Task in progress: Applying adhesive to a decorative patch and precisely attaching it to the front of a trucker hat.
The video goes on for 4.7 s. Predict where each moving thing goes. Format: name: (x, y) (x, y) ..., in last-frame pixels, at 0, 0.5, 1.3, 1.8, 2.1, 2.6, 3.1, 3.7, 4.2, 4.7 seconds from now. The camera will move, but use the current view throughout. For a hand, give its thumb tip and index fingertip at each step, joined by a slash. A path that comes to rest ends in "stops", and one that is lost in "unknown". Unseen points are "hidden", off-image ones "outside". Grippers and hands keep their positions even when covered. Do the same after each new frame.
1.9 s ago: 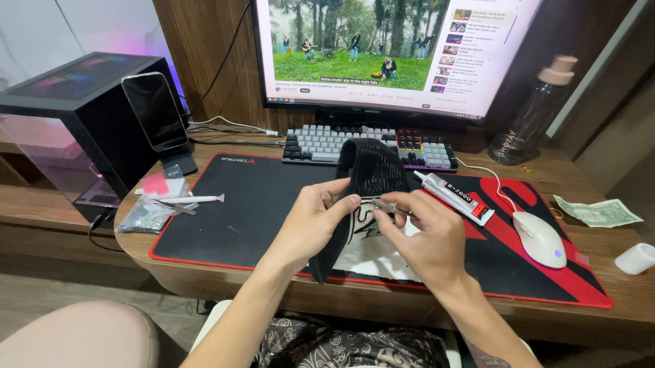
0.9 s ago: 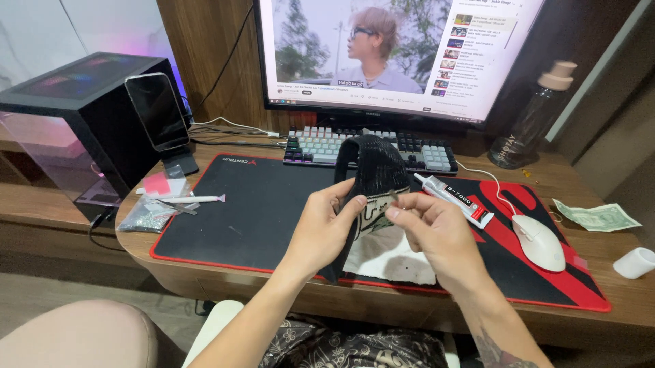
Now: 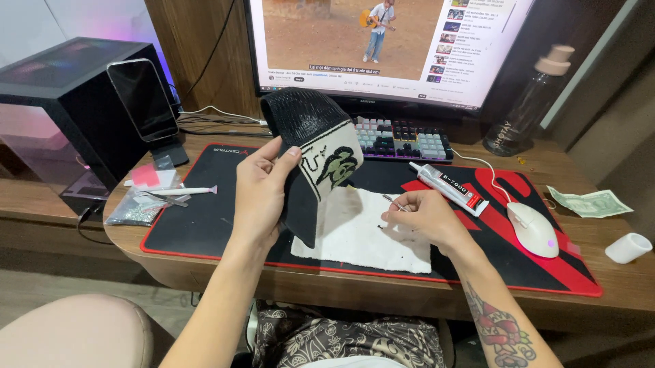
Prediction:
black and white trucker hat: (312, 150) (354, 173) (372, 185) (369, 183) (368, 185) (370, 189) (352, 176) (350, 171) (369, 182) (371, 187)
small metal tweezers: (395, 203) (408, 191) (404, 211) (401, 211) (399, 214) (395, 218) (400, 208) (404, 208) (406, 220) (401, 223)
left hand: (291, 149)/(288, 137) (339, 171)/(331, 154) (361, 189)/(364, 167) (360, 187)/(364, 165) (364, 187)/(371, 165) (360, 193)/(363, 173) (345, 175)/(348, 156) (342, 171)/(344, 150) (365, 184)/(372, 159) (369, 189)/(377, 165)
right hand: (388, 219)/(389, 216) (392, 193)/(394, 179) (395, 196)/(390, 193) (396, 195)/(388, 193) (391, 199)/(383, 195) (392, 199)/(388, 195) (398, 208)/(394, 198) (398, 214)/(394, 202) (393, 198)/(385, 190) (390, 196)/(387, 196)

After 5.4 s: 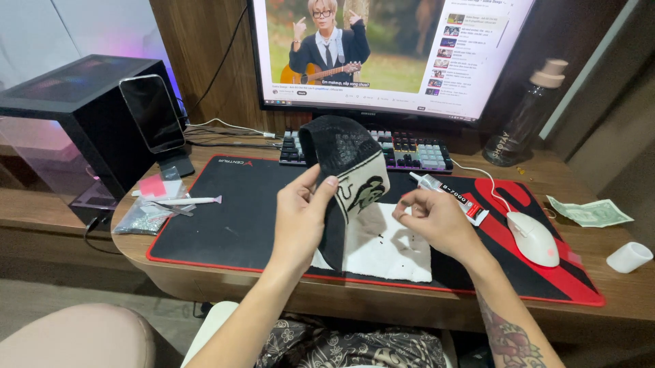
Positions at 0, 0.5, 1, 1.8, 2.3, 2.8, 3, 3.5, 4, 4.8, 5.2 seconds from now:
black and white trucker hat: (343, 178) (337, 187) (344, 193) (367, 190) (371, 194) (374, 199) (374, 199) (372, 199) (373, 202) (369, 196) (338, 182)
small metal tweezers: (411, 214) (410, 213) (412, 200) (402, 204) (403, 205) (399, 208) (398, 207) (392, 208) (391, 210) (405, 204) (410, 185)
left hand: (333, 178)/(335, 160) (315, 172)/(306, 167) (319, 177)/(315, 169) (353, 191)/(354, 177) (358, 196)/(362, 178) (364, 199)/(369, 178) (366, 198)/(370, 177) (370, 198)/(376, 175) (368, 200)/(374, 179) (345, 196)/(350, 180) (325, 176)/(330, 162)
right hand: (401, 219)/(401, 214) (396, 224)/(397, 220) (395, 204)/(396, 195) (401, 207)/(408, 197) (402, 203)/(399, 203) (401, 206)/(397, 207) (401, 205)/(397, 206) (394, 207)/(392, 205) (394, 210)/(393, 212) (401, 203)/(400, 202) (419, 193)/(403, 176)

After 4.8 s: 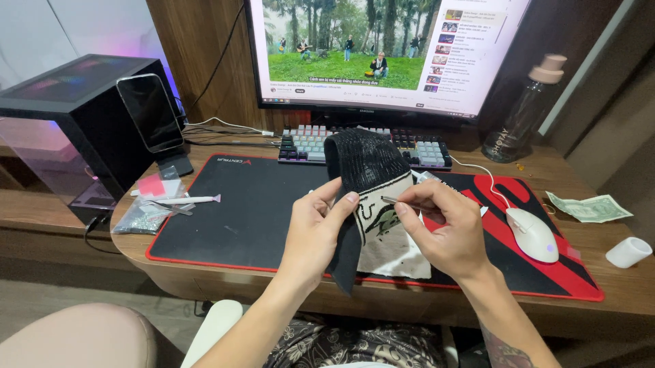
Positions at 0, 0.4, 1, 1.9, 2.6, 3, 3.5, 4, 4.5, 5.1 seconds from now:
black and white trucker hat: (366, 194) (336, 181) (329, 180) (336, 184) (347, 188) (365, 198) (369, 203) (368, 205) stops
small metal tweezers: (402, 202) (407, 183) (393, 215) (397, 221) (389, 200) (397, 209) (388, 206) (381, 209) stops
left hand: (343, 195)/(347, 178) (323, 174)/(327, 161) (315, 173)/(318, 160) (327, 176)/(326, 161) (326, 179)/(329, 170) (351, 191)/(348, 212) (354, 194)/(356, 215) (357, 195)/(357, 222) (357, 196)/(368, 212) (355, 200)/(364, 189)
right hand: (399, 201)/(397, 200) (417, 191)/(401, 174) (387, 217)/(384, 214) (395, 229)/(389, 217) (384, 206)/(384, 197) (400, 208)/(389, 208) (391, 206)/(391, 199) (389, 211)/(387, 204) (387, 212)/(384, 204) (388, 204)/(384, 207)

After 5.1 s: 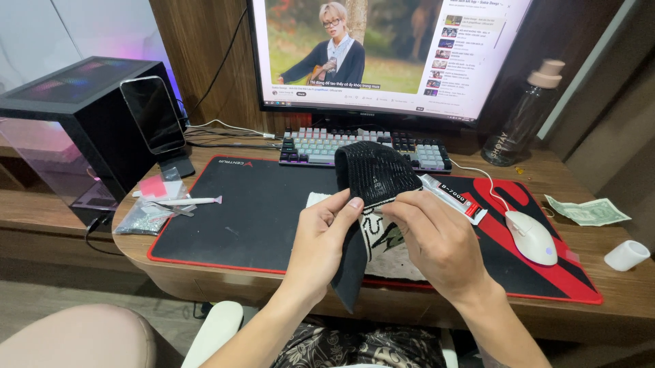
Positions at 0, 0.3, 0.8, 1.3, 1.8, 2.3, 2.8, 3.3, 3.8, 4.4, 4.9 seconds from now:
left hand: (357, 201)/(365, 190) (355, 201)/(365, 191) (359, 200)/(368, 190) (354, 204)/(365, 199) (356, 205)/(365, 200) (354, 207)/(362, 200) (359, 203)/(371, 198) (361, 203)/(356, 226) (360, 203)/(366, 223) (358, 204)/(366, 203) (361, 203)/(370, 211)
right hand: (389, 204)/(385, 208) (388, 206)/(381, 209) (387, 206)/(382, 210) (384, 208)/(379, 208) (381, 210)/(377, 211) (384, 210)/(379, 211) (387, 214)/(379, 214) (386, 217)/(383, 213) (391, 219)/(378, 216) (385, 219)/(378, 218) (394, 214)/(392, 208)

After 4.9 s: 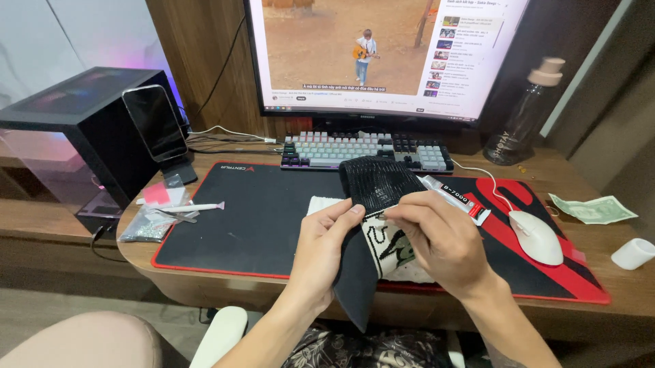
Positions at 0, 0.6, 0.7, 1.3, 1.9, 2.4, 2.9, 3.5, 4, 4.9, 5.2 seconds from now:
black and white trucker hat: (374, 224) (346, 208) (338, 202) (327, 193) (329, 196) (336, 198) (360, 217) (363, 223) (364, 223) (366, 226) (368, 231)
small metal tweezers: (387, 218) (421, 193) (429, 192) (393, 227) (398, 219) (410, 193) (390, 221) (384, 227) (382, 227) (400, 229) (402, 233)
left hand: (362, 206)/(371, 215) (315, 183)/(317, 180) (303, 179)/(306, 174) (298, 174)/(303, 171) (296, 174)/(311, 175) (303, 178)/(317, 180) (334, 195)/(345, 216) (343, 203)/(331, 236) (347, 204)/(330, 241) (343, 203)/(330, 238) (349, 207)/(338, 240)
right hand: (394, 217)/(392, 211) (412, 192)/(414, 185) (416, 190)/(418, 183) (391, 232)/(391, 229) (392, 230)/(390, 219) (409, 196)/(393, 184) (384, 227)/(382, 222) (385, 228)/(374, 218) (389, 233)/(381, 224) (395, 230)/(401, 227) (400, 236)/(402, 229)

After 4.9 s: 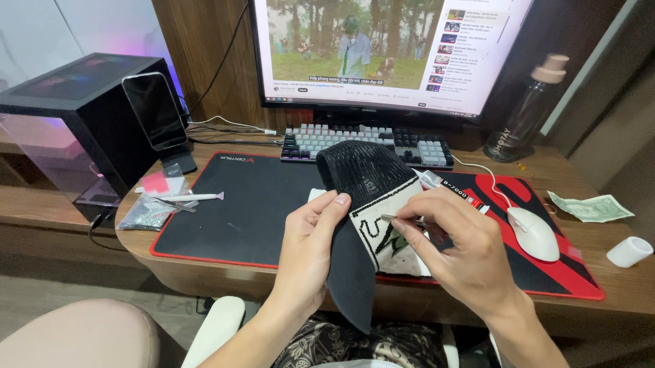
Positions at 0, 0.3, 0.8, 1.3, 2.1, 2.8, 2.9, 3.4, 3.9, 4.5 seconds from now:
small metal tweezers: (401, 222) (404, 226) (397, 230) (395, 228) (373, 238) (388, 231) (380, 236) (384, 234) (380, 225) (364, 230)
left hand: (345, 195)/(332, 230) (351, 199)/(339, 232) (352, 201)/(344, 233) (352, 200)/(334, 231) (360, 202)/(340, 230) (356, 193)/(344, 223) (358, 194)/(351, 225) (351, 191)/(341, 221) (333, 197)/(346, 204) (338, 200)/(350, 211)
right hand: (396, 223)/(402, 220) (401, 228)/(403, 221) (399, 233)/(400, 226) (394, 228)/(394, 226) (374, 240)/(378, 235) (374, 239)/(375, 216) (375, 237)/(364, 222) (383, 225)/(379, 226) (372, 221)/(364, 220) (371, 223)/(365, 222)

